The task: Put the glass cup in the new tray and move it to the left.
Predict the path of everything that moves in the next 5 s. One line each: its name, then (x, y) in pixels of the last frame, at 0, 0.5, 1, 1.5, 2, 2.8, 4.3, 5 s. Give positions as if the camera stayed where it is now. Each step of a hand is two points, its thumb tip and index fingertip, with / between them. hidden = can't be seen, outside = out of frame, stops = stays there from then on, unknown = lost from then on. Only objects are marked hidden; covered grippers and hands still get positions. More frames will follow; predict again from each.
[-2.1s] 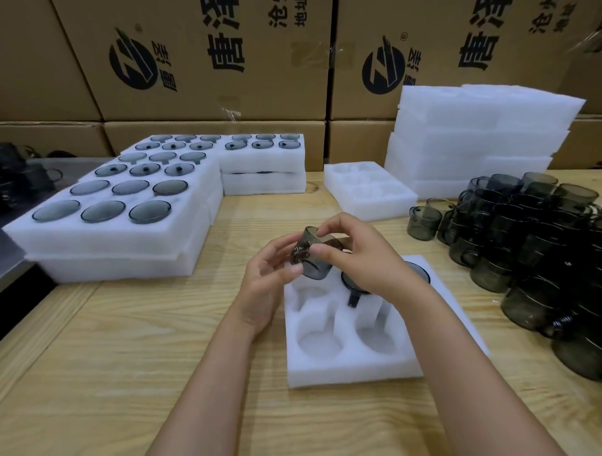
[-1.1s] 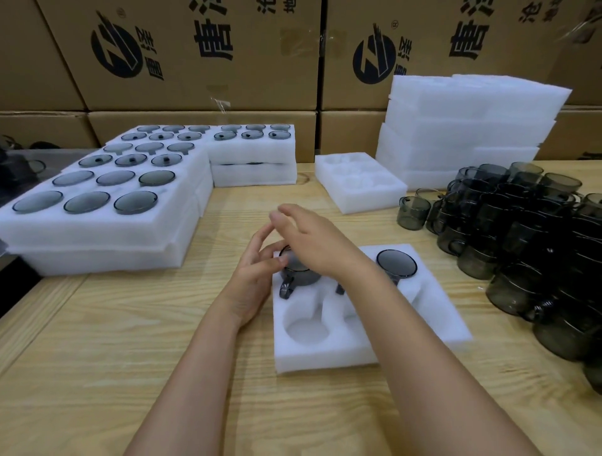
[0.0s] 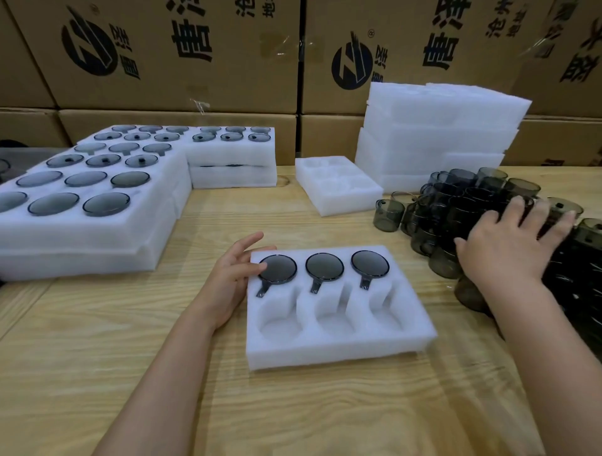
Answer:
smoky glass cup: hidden hidden (411, 257) (412, 274) (410, 303) (404, 304) (386, 301) (386, 301)
smoky glass cup: (471, 293) (471, 293) (471, 293) (471, 293) (471, 293) (471, 293) (483, 289) (343, 258)
left hand: (269, 275)/(267, 235) (260, 253)/(266, 235) (257, 250)/(260, 236) (405, 308)/(398, 238) (415, 323)/(396, 267) (410, 323)/(382, 284) (353, 297)/(345, 311) (352, 300)/(316, 230)
right hand: (459, 237)/(498, 218) (490, 243)/(497, 233) (404, 261)/(416, 263) (385, 279)/(405, 265) (397, 271)/(379, 264) (395, 274)/(373, 270) (466, 285)/(471, 271) (357, 274)/(334, 249)

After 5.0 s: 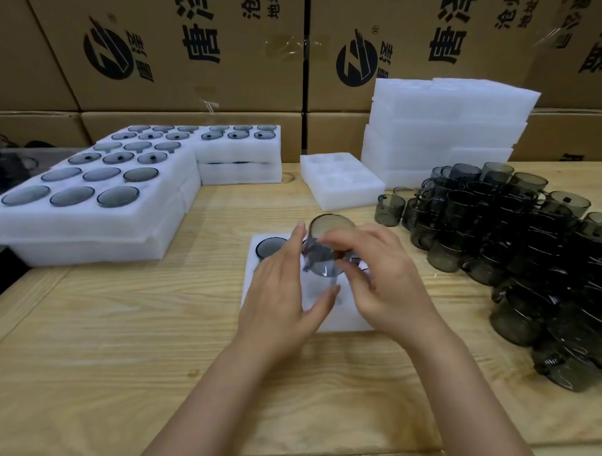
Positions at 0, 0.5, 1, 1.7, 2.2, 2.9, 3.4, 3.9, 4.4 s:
smoky glass cup: (327, 244) (322, 269) (325, 276) (325, 279) (321, 281) hidden hidden (322, 286) (322, 286)
left hand: (338, 286)/(306, 219) (341, 290)/(311, 251) (332, 292)/(311, 267) (328, 296)/(321, 271) (337, 296)/(306, 245) (346, 309)/(310, 259) (347, 312)/(320, 256) (214, 229)/(223, 220) (213, 244)/(213, 237)
right hand: (343, 261)/(319, 236) (310, 283)/(319, 245) (319, 286)/(325, 246) (314, 290)/(329, 264) (302, 227)/(304, 224) (299, 273)/(302, 230) (299, 273)/(294, 235) (506, 251)/(558, 249) (480, 234)/(492, 224)

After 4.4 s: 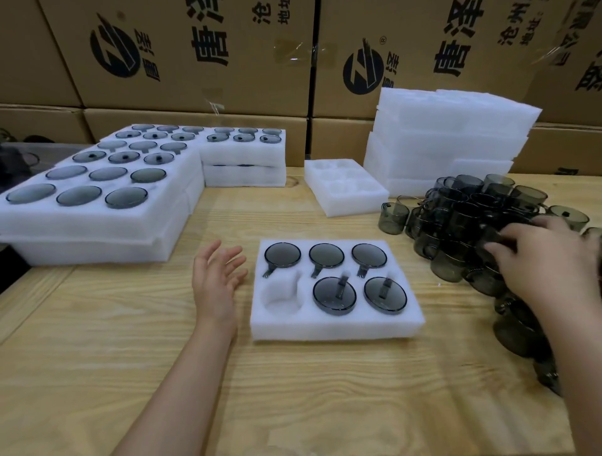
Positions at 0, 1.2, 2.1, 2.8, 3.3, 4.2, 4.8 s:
white six-slot foam tray: (334, 288) (334, 288) (334, 288) (335, 288) (327, 285) (268, 206) (239, 187)
smoky glass cup: (282, 255) (282, 255) (282, 255) (282, 255) (289, 253) (235, 188) (213, 172)
smoky glass cup: (385, 294) (385, 294) (385, 294) (385, 294) (375, 287) (301, 206) (270, 188)
smoky glass cup: (334, 294) (334, 294) hidden hidden (334, 293) (267, 206) (239, 188)
smoky glass cup: (503, 244) (293, 274) (279, 292) (280, 297) (287, 296) (232, 208) (207, 189)
left hand: (222, 249)/(222, 241) (268, 280)/(282, 243) (263, 268)/(267, 229) (275, 260)/(275, 239) (284, 257)/(297, 246) (276, 228)/(292, 201) (245, 210)/(261, 186)
right hand: (486, 246)/(497, 237) (267, 293)/(293, 253) (263, 239)/(283, 227) (301, 241)/(293, 244) (363, 260)/(375, 251) (385, 257)/(365, 266) (373, 260)/(358, 261)

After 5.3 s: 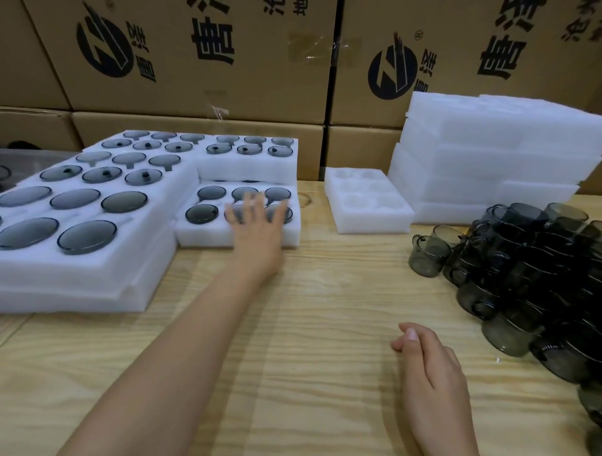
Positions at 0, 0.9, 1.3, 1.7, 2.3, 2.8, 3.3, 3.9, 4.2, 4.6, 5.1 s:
white six-slot foam tray: (368, 199) (390, 184) (340, 362) (331, 361) (359, 385) (362, 389) (366, 412) (366, 412) (366, 412) (368, 389) (365, 388)
smoky glass cup: hidden hidden hidden hidden hidden (542, 284) (361, 317) (334, 348) (373, 324) (430, 311) (421, 328)
left hand: (268, 241)/(282, 198) (341, 266)/(334, 246) (236, 369)/(256, 359) (240, 315)/(244, 296) (270, 323)/(269, 296) (273, 316)/(272, 298) (254, 313)/(264, 288) (324, 355)/(322, 298) (334, 373)/(322, 296) (292, 349)/(292, 293) (289, 346)/(292, 294)
right hand: (405, 333)/(388, 329) (407, 330)/(397, 318) (489, 330)/(468, 318) (415, 332)/(407, 322) (510, 295)/(530, 269) (511, 278)/(528, 267) (350, 338)/(354, 341) (354, 356)/(355, 322) (361, 322)/(391, 267) (424, 313)/(421, 263) (398, 299)/(399, 260)

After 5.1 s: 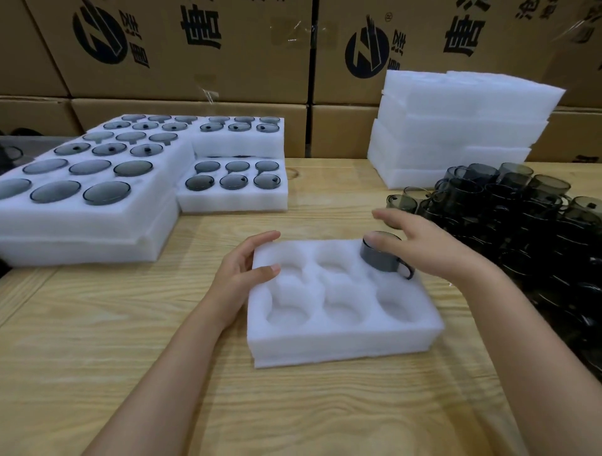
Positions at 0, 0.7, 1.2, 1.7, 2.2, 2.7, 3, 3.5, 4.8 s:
smoky glass cup: (402, 204) (396, 206) (365, 222) (358, 221) (333, 244) (333, 252) stops
smoky glass cup: (462, 260) (462, 260) (462, 260) (462, 260) (462, 260) (462, 260) (462, 260) hidden (364, 199)
left hand: (278, 272)/(281, 236) (278, 273)/(282, 240) (280, 271)/(282, 242) (281, 271)/(282, 241) (278, 264)/(262, 227) (279, 264)/(270, 231) (278, 264)/(271, 233) (278, 263)/(271, 233) (281, 259)/(268, 228)
right hand: (364, 231)/(368, 207) (370, 208)/(383, 205) (357, 205)/(383, 223) (341, 213)/(363, 209) (321, 248)/(313, 220) (301, 241)/(307, 226) (284, 243)/(292, 226) (405, 209)/(415, 207) (343, 198)/(351, 174)

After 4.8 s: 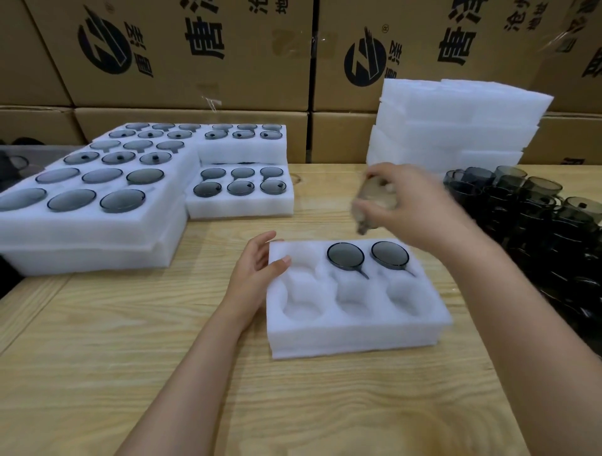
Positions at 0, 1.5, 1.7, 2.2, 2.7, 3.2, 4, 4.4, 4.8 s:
smoky glass cup: (375, 202) hidden (290, 260) (306, 256) stops
smoky glass cup: (443, 238) (443, 238) (443, 238) (440, 237) (440, 260) (425, 276) (418, 280) (418, 293) (414, 290)
left hand: (293, 261)/(279, 232) (272, 246)/(273, 228) (267, 254)/(277, 233) (269, 251)/(277, 235) (268, 250)/(277, 237) (269, 250)/(278, 238) (316, 230)/(325, 204) (430, 321)/(402, 291) (421, 329)/(405, 293)
right hand: (355, 202)/(361, 179) (265, 240)/(274, 223) (270, 233)/(269, 229) (432, 241)/(454, 234) (425, 259)/(442, 263) (415, 269)/(417, 243) (393, 289)/(400, 266) (407, 265)/(398, 243) (419, 258)/(414, 244)

